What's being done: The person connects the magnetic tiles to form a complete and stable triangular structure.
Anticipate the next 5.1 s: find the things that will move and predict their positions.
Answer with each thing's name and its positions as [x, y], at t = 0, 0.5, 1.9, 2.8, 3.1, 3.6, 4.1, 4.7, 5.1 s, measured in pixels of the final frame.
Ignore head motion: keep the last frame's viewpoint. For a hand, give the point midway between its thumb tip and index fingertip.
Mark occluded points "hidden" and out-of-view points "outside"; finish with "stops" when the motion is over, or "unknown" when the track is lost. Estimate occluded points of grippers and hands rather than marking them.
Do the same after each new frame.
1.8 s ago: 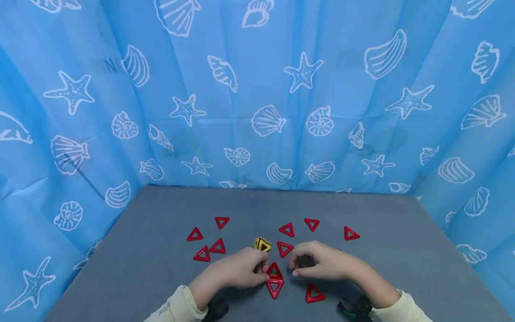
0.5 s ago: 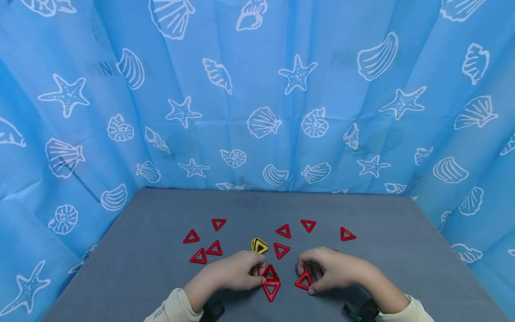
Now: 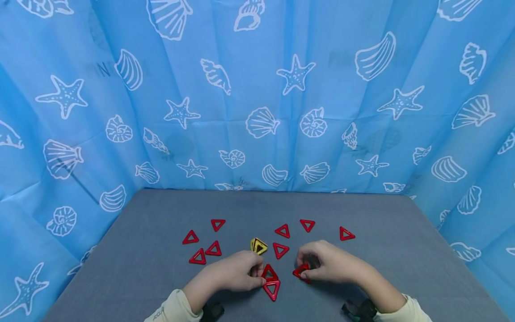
red and yellow triangular magnetic tile: [272, 289] [273, 285] [277, 283] stops
red and yellow triangular magnetic tile: [270, 274] [269, 270] [270, 272] [275, 276] [275, 276] [276, 276] [276, 278] [275, 284] [275, 284]
red and yellow triangular magnetic tile: [303, 272] [301, 266] [285, 280] [282, 277] [283, 277] [283, 276] [282, 276] [278, 278] [277, 277]
left hand: [266, 282] [267, 279] [270, 282] [276, 287] [276, 286] [281, 278] [281, 281] [274, 283] [272, 284]
right hand: [304, 272] [301, 269] [289, 281] [286, 276] [286, 278] [289, 275] [309, 259] [330, 255] [338, 260]

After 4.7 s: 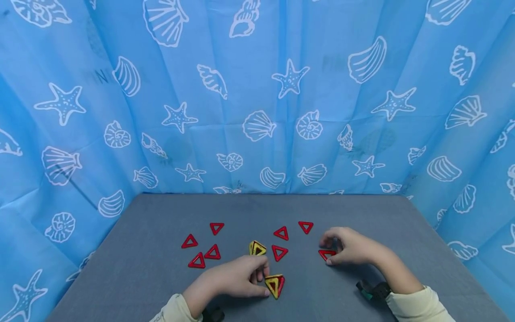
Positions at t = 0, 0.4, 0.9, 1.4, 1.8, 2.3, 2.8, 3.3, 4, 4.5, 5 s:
red and yellow triangular magnetic tile: [327, 256] [328, 257] [330, 261] [322, 266] [311, 277] [296, 283] [289, 284] [289, 284] [286, 283] stops
right hand: [328, 255] [336, 261] [339, 263] [330, 267] [320, 277] [305, 284] [302, 284] [301, 284] [294, 278] [288, 280] [286, 278]

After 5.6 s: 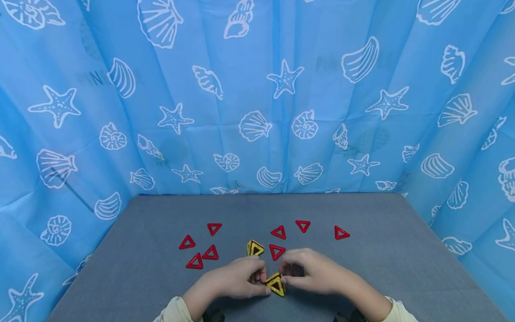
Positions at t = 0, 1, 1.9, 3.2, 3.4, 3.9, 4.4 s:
red and yellow triangular magnetic tile: [277, 251] [277, 251] [278, 252] [284, 254] [288, 256] stops
red and yellow triangular magnetic tile: [341, 233] [341, 233] [342, 234] [338, 235] [337, 236] [330, 237] [320, 242]
left hand: [271, 287] [274, 291] [281, 257] [283, 260] [287, 260] stops
right hand: [285, 278] [301, 256] [341, 225] [343, 237] [342, 237] [335, 237] [325, 241]

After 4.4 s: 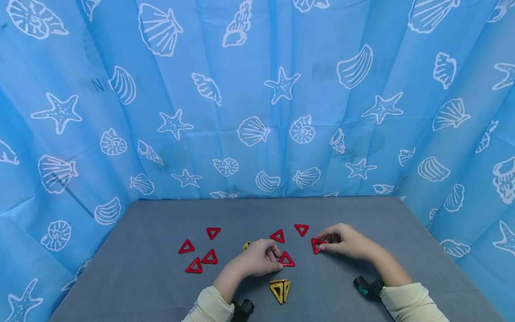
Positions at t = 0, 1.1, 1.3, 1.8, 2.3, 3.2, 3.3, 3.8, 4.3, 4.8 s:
red and yellow triangular magnetic tile: [318, 245] [299, 257] [295, 257] [293, 257] [289, 257] stops
red and yellow triangular magnetic tile: [302, 230] [302, 230] [302, 230] [302, 230] [302, 230] [302, 230] [302, 230] [302, 230] [302, 229] [303, 242]
right hand: [323, 244] [303, 254] [302, 253] [301, 251] [295, 254] [294, 255] [296, 252] [306, 238] [306, 242] [309, 247]

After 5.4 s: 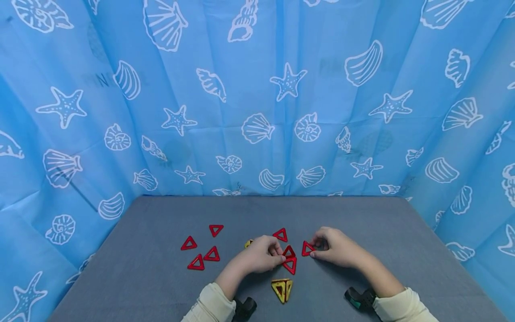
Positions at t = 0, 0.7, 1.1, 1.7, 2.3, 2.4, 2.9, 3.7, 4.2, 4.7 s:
red and yellow triangular magnetic tile: [291, 265] [291, 265] [290, 265] [291, 265] [292, 266] [292, 266] [293, 266] [295, 265] [297, 263] [301, 258]
red and yellow triangular magnetic tile: [289, 253] [288, 253] [288, 254] [289, 255] [289, 256] [290, 256] [290, 259] [293, 259] [295, 257] [299, 252]
red and yellow triangular magnetic tile: [308, 249] [301, 263] [301, 265] [300, 264] [297, 261] [297, 261] [295, 260] [299, 262] [301, 260] [304, 257]
red and yellow triangular magnetic tile: [281, 234] [281, 234] [281, 234] [281, 234] [281, 234] [281, 234] [281, 234] [281, 234] [282, 236] [286, 248]
left hand: [288, 260] [288, 260] [288, 260] [288, 260] [289, 263] [289, 263] [289, 264] [290, 250] [292, 251] [293, 256]
right hand: [315, 252] [312, 265] [311, 267] [309, 262] [301, 258] [301, 258] [299, 258] [302, 257] [305, 256] [308, 252]

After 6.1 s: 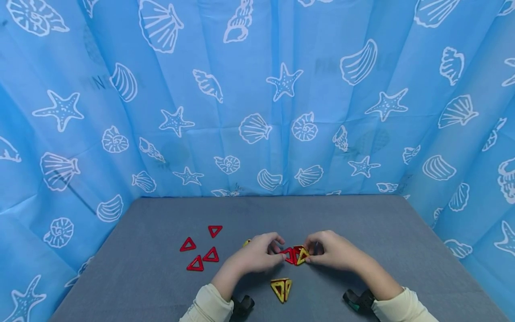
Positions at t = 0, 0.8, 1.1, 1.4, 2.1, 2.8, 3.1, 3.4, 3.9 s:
left hand: [290, 252] [298, 247] [300, 249] [300, 252] [288, 243] [223, 243] [207, 239] [200, 247] [199, 260]
right hand: [309, 257] [309, 257] [309, 257] [310, 257] [310, 258] [260, 238] [219, 244] [204, 247] [209, 254]

